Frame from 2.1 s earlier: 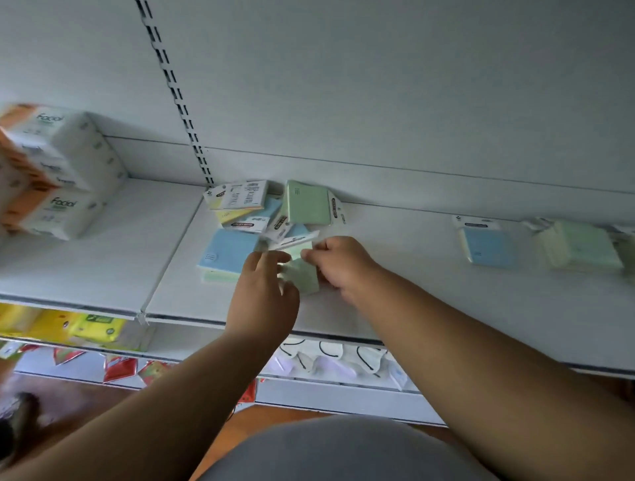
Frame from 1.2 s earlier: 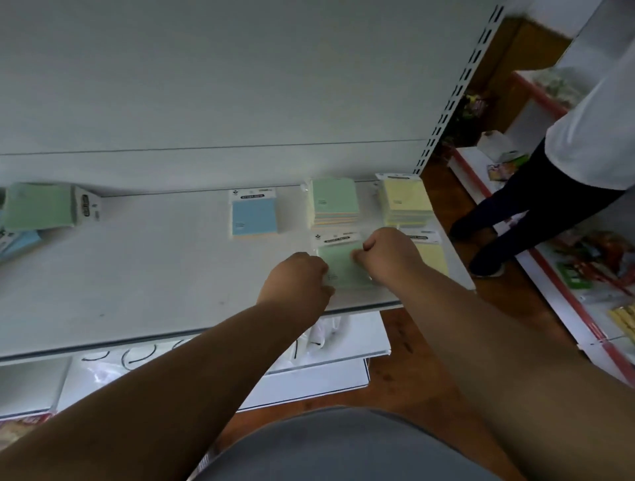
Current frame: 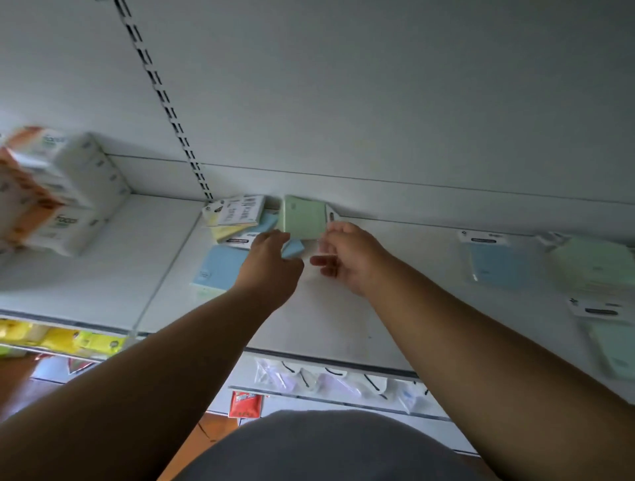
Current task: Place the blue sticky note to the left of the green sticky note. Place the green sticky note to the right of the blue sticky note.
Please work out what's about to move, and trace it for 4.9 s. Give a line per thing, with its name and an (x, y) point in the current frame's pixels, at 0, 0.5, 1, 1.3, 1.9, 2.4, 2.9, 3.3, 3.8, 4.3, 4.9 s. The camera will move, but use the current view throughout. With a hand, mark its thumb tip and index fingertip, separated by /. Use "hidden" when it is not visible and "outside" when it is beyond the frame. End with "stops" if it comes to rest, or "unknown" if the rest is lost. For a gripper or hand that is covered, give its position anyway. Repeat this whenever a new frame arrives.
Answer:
green sticky note pack: (306, 217) (308, 213) (361, 240) (488, 296) (598, 341) (625, 344) (625, 344) (625, 344) (625, 344) hidden hidden
green sticky note pack: hidden hidden (299, 217) (299, 217) (299, 217) (299, 217) (299, 217) (305, 223) (420, 268) (633, 339) (626, 344)
left hand: (298, 259)/(288, 235) (289, 225)/(288, 223) (341, 251)/(331, 239) (475, 328)/(463, 300) (620, 377)/(599, 346) (542, 356)/(532, 329) (310, 264)/(292, 233) (289, 234)/(281, 225) (397, 286)/(401, 288) (632, 357)/(595, 331) (610, 350)/(579, 329)
right hand: (322, 237)/(320, 229) (321, 234)/(311, 232) (371, 257)/(379, 234) (525, 291)/(520, 284) outside (566, 319)/(571, 322) (325, 243)/(327, 239) (315, 219)/(316, 227) (436, 264)/(440, 275) outside outside

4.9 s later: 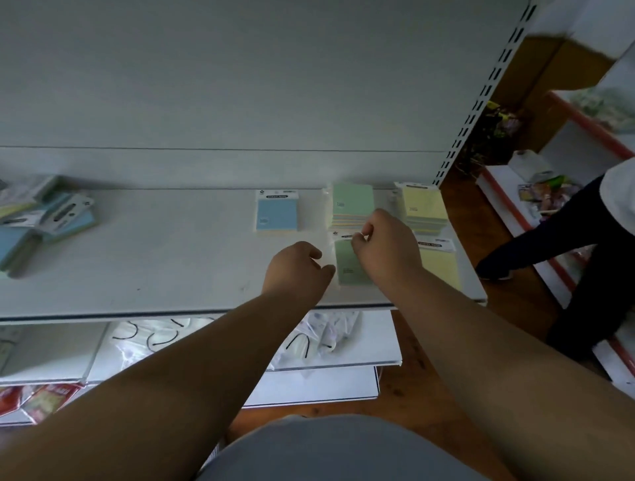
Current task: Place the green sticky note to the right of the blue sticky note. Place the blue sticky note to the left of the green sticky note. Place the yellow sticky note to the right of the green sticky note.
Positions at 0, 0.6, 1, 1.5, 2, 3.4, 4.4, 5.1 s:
blue sticky note pack: (10, 245) (10, 245) (21, 238) (42, 247) (209, 249) (267, 262) stops
green sticky note pack: outside outside outside outside outside outside (240, 262) (258, 271)
left hand: (330, 263)/(317, 253) (81, 242)/(81, 234) outside outside (182, 262)/(186, 239) outside (219, 287)/(227, 259) (228, 278)/(228, 262)
right hand: (359, 233)/(366, 233) (99, 222)/(110, 226) (21, 229)/(36, 212) (51, 225)/(48, 228) (216, 229)/(232, 222) (10, 245)/(25, 246) (263, 249)/(264, 245) (255, 246)/(263, 220)

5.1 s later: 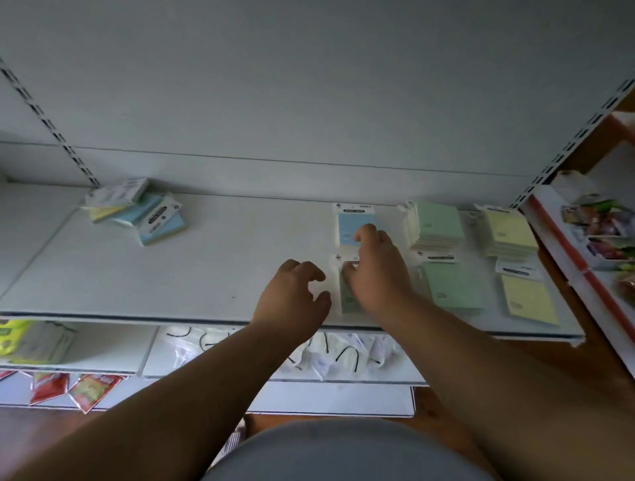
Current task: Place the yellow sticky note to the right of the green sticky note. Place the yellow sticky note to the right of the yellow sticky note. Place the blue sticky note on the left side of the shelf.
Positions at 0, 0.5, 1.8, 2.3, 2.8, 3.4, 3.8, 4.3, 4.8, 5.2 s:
green sticky note pack: (349, 288) (341, 266) (438, 270) (438, 278) (459, 279) stops
blue sticky note pack: (161, 225) (161, 225) (161, 225) (161, 225) (161, 225) (166, 223) (253, 234) (357, 222) stops
left hand: (326, 294)/(324, 277) (288, 286)/(297, 274) (426, 286)/(415, 259) (439, 290)/(420, 270) (270, 262)/(273, 247) (141, 237)/(139, 224) (231, 249)/(230, 231) (342, 235)/(344, 218) (296, 235)/(292, 221) (138, 243)/(134, 220)
right hand: (348, 263)/(357, 237) (326, 272)/(358, 255) (454, 255)/(464, 247) (462, 261)/(469, 245) (286, 236)/(291, 232) (165, 215)/(176, 224) (262, 222)/(270, 230) (371, 216)/(380, 219) (313, 216)/(322, 216) (173, 225)/(168, 224)

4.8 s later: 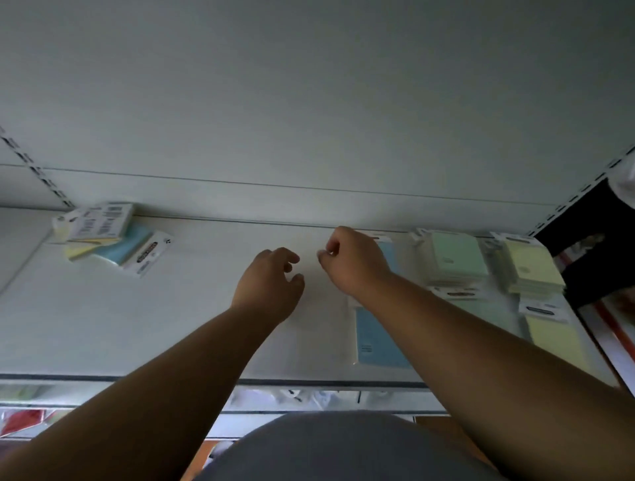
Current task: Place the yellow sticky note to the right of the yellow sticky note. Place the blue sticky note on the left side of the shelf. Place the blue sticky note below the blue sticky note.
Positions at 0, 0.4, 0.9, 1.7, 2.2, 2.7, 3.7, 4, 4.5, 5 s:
blue sticky note pack: (126, 245) (126, 245) (138, 260) (362, 323) (381, 330) stops
yellow sticky note pack: (100, 222) (100, 222) (100, 222) (100, 222) (100, 222) (100, 222) (221, 259) (381, 299) (585, 342) (586, 348)
left hand: (301, 272)/(296, 256) (118, 282)/(114, 254) (94, 299)/(105, 270) (341, 339)/(331, 313) (374, 351)/(372, 326) (215, 322)/(214, 307) (188, 268)/(186, 265) (358, 319)/(352, 316) (572, 369)/(566, 335) (549, 358)/(553, 351)
right hand: (320, 250)/(329, 250) (160, 261)/(154, 262) (142, 267)/(137, 272) (380, 304)/(392, 298) (403, 305)/(405, 284) (212, 294)/(221, 285) (226, 249)/(231, 252) (401, 286)/(412, 299) (597, 323)/(596, 321) (585, 327)/(598, 307)

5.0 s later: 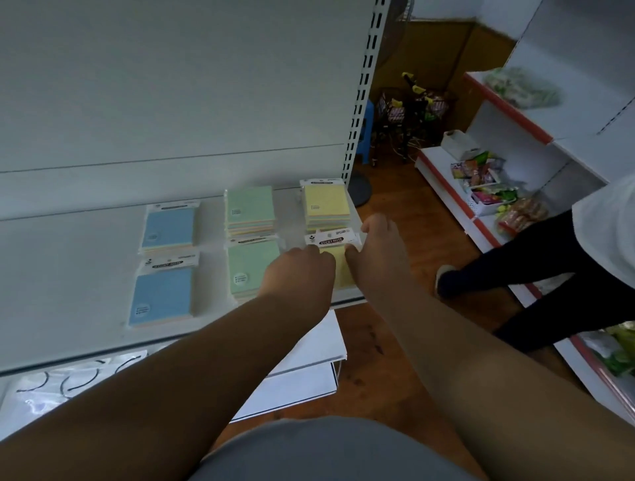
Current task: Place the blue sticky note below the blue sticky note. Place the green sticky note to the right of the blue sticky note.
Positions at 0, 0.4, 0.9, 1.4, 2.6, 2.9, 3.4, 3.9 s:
yellow sticky note pack: outside outside outside outside (346, 265) (343, 260) stops
left hand: (310, 277)/(318, 270) (204, 275)/(217, 261) outside outside (327, 290)/(323, 263) (320, 283)/(319, 268) (186, 294)/(187, 272) (109, 257)/(113, 242)
right hand: (352, 244)/(363, 225) (242, 229)/(249, 224) outside outside (355, 249)/(359, 236) (354, 246)/(358, 235) (199, 247)/(202, 223) (129, 227)/(146, 212)

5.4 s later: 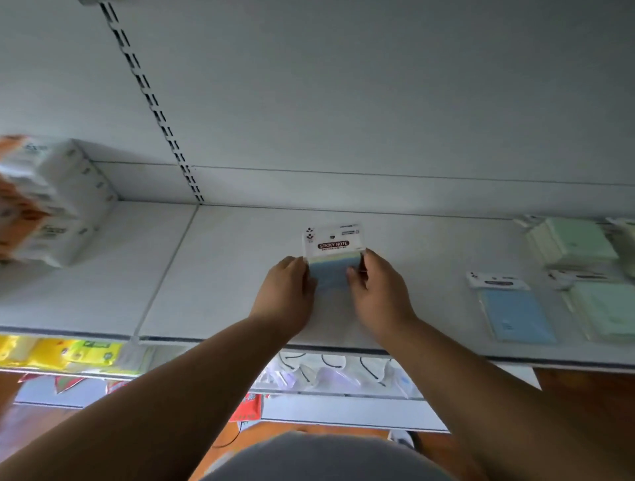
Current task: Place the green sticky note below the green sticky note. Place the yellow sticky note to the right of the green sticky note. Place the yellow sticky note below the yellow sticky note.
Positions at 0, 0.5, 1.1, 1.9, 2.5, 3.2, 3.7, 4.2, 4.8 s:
blue sticky note pack: (333, 266) (302, 260) (243, 228) (268, 235) stops
blue sticky note pack: (514, 312) (514, 312) (514, 312) (514, 312) (514, 312) (514, 312) (496, 308) (504, 309) (448, 288)
left hand: (308, 278)/(303, 283) (273, 261)/(271, 250) (225, 247)/(225, 220) (246, 251)/(250, 234) (249, 252)/(253, 236) (323, 289)/(329, 275) (479, 306)/(463, 291) (483, 312)/(474, 316) (420, 303)/(417, 304)
right hand: (350, 266)/(354, 267) (312, 251)/(323, 250) (251, 221)/(260, 233) (271, 260)/(282, 229) (280, 259)/(285, 232) (355, 274)/(365, 259) (509, 301)/(515, 292) (508, 319)/(532, 297) (467, 291)/(468, 293)

